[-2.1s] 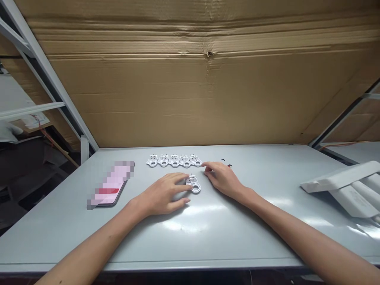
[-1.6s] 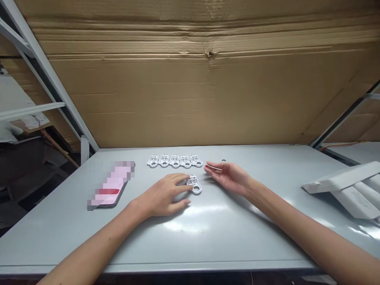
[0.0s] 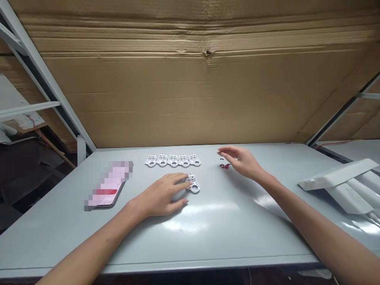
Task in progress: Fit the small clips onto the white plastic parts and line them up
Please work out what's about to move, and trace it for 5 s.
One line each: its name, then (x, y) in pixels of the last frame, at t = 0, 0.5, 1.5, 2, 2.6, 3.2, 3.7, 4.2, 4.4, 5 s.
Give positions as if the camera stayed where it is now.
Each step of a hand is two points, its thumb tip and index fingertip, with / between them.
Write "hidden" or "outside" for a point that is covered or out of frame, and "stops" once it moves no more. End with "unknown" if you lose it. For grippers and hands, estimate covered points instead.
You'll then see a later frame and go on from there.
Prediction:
white plastic ring part: (194, 184) (192, 184) (212, 160) (207, 159) (202, 157) (206, 159) stops
left hand: (186, 201)/(194, 187) (186, 198)/(188, 181) (169, 176)/(168, 165) (166, 173)/(161, 162) (168, 174)/(165, 162) (174, 174)/(171, 163) (177, 178)/(175, 166) (176, 178)/(175, 168) stops
right hand: (220, 156)/(217, 153) (220, 164)/(217, 165) (209, 163)/(206, 156) (206, 174)/(202, 165) (199, 176)/(196, 165) (206, 176)/(201, 166) (198, 186)/(195, 169) (198, 185)/(195, 170) (199, 185)/(196, 171) (199, 185)/(197, 168)

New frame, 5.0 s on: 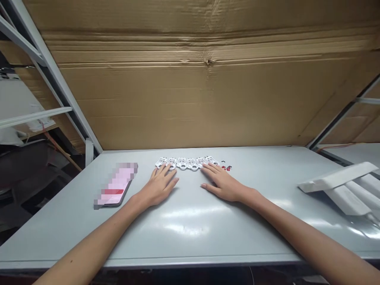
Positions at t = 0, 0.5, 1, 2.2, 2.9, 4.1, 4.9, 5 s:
white plastic ring part: (161, 162) (161, 162) (161, 162) (161, 162) (161, 162) (161, 164) (190, 184) (190, 185)
small red clip: hidden hidden hidden hidden (225, 168) (223, 164) (207, 168) (207, 169)
left hand: (177, 179)/(177, 171) (180, 182)/(178, 172) (181, 182)/(177, 171) (180, 183)/(178, 172) (177, 179)/(175, 168) (163, 169)/(164, 161) (195, 190)/(197, 178) (195, 191)/(196, 180)
right hand: (201, 186)/(199, 169) (202, 186)/(199, 171) (201, 186)/(199, 171) (213, 169)/(208, 162) (224, 165)/(222, 168) (224, 164)/(221, 166) (208, 175)/(205, 173) (207, 175)/(205, 173)

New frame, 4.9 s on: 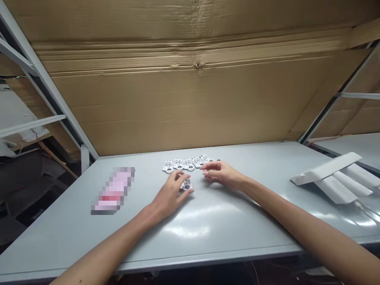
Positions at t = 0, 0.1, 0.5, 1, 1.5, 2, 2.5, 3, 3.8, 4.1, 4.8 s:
white plastic ring part: (186, 184) (186, 185) (185, 186) (189, 183) (192, 182) (194, 183) (194, 182) (186, 185) (158, 166) stops
small red clip: (202, 168) (202, 168) (201, 167) (201, 170) (197, 174) (196, 178) (196, 178) hidden hidden hidden hidden
left hand: (191, 190)/(193, 178) (192, 190)/(192, 180) (186, 192)/(190, 180) (188, 201)/(195, 190) (188, 200)/(196, 189) (190, 201)/(199, 191) (190, 201)/(198, 191) (189, 194)/(187, 184) (157, 172)/(158, 164) (162, 175)/(161, 166) (172, 180)/(173, 172)
right hand: (203, 174)/(200, 172) (203, 175)/(200, 172) (203, 171)/(200, 166) (201, 173)/(199, 174) (199, 174)/(195, 175) (199, 179)/(194, 181) (198, 181)/(194, 186) (195, 192)/(182, 184) (197, 191)/(189, 183) stops

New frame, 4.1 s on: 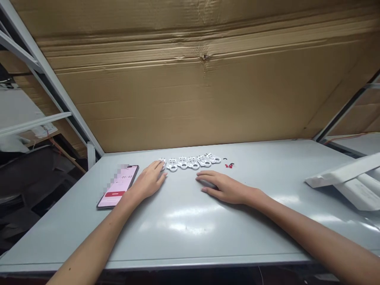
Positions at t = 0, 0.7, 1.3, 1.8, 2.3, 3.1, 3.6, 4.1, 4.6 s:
white plastic ring part: (173, 165) (172, 163) (176, 177) (180, 181) (179, 181) (183, 181) (186, 182) (193, 179) (195, 180)
small red clip: hidden (228, 167) (228, 165) (227, 164) (226, 162) (215, 162) (203, 167) stops
left hand: (166, 173)/(165, 163) (176, 179)/(178, 170) (179, 182)/(179, 169) (184, 186)/(186, 177) (182, 188)/(183, 173) (183, 186)/(182, 176) (184, 189)/(188, 183) (192, 205)/(195, 180) (192, 208)/(196, 182)
right hand: (203, 191)/(194, 182) (203, 190)/(194, 182) (226, 160)/(221, 158) (227, 164)/(228, 168) (228, 160)/(226, 163) (215, 161)/(214, 166) (209, 172)/(203, 167) stops

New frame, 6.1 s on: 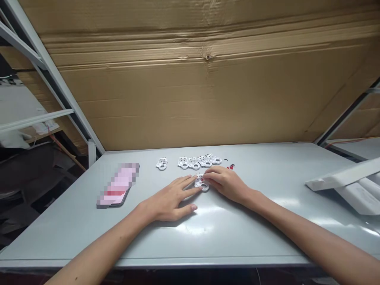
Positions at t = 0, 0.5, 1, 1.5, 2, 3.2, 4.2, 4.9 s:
white plastic ring part: (201, 183) (199, 182) (193, 179) (182, 181) (172, 172) (172, 164) stops
white plastic ring part: (183, 162) (183, 162) (183, 162) (183, 162) (183, 162) (183, 162) (182, 162) (188, 177)
left hand: (196, 210)/(204, 189) (196, 208)/(203, 188) (192, 199)/(195, 184) (185, 187)/(185, 177) (178, 185)/(177, 179) (179, 183)/(174, 169) (190, 186)/(190, 171) (187, 186)/(191, 175)
right hand: (207, 179)/(201, 182) (206, 181)/(200, 184) (204, 190)/(193, 179) (199, 199)/(187, 182) (199, 198)/(189, 182) (200, 198)/(190, 181) (199, 198)/(189, 181) (209, 178)/(202, 174)

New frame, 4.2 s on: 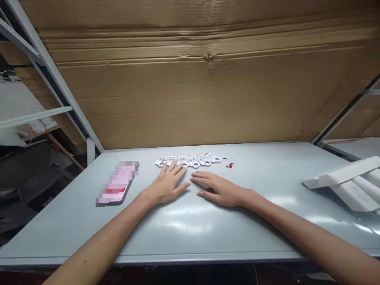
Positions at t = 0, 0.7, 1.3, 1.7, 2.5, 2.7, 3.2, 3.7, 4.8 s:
white plastic ring part: (182, 161) (188, 175) (192, 176) (195, 179) (197, 181) (198, 181) (198, 181) (199, 181) (201, 182)
small red clip: (227, 166) (227, 166) (227, 166) (226, 160) (211, 165) (211, 166) (205, 168) (204, 170) (202, 176)
left hand: (190, 184)/(190, 170) (186, 184)/(191, 173) (189, 194)/(192, 179) (192, 198)/(195, 182) (192, 199)/(197, 183) (193, 200)/(198, 184) (193, 200)/(198, 184) (193, 200)/(198, 184) (194, 212)/(202, 189)
right hand: (199, 196)/(189, 179) (209, 176)/(202, 172) (228, 166)/(227, 168) (224, 160)/(224, 163) (210, 166)/(209, 166) (210, 167)/(209, 167) (210, 169)/(205, 167) (206, 171)/(202, 172) (207, 177)/(201, 181)

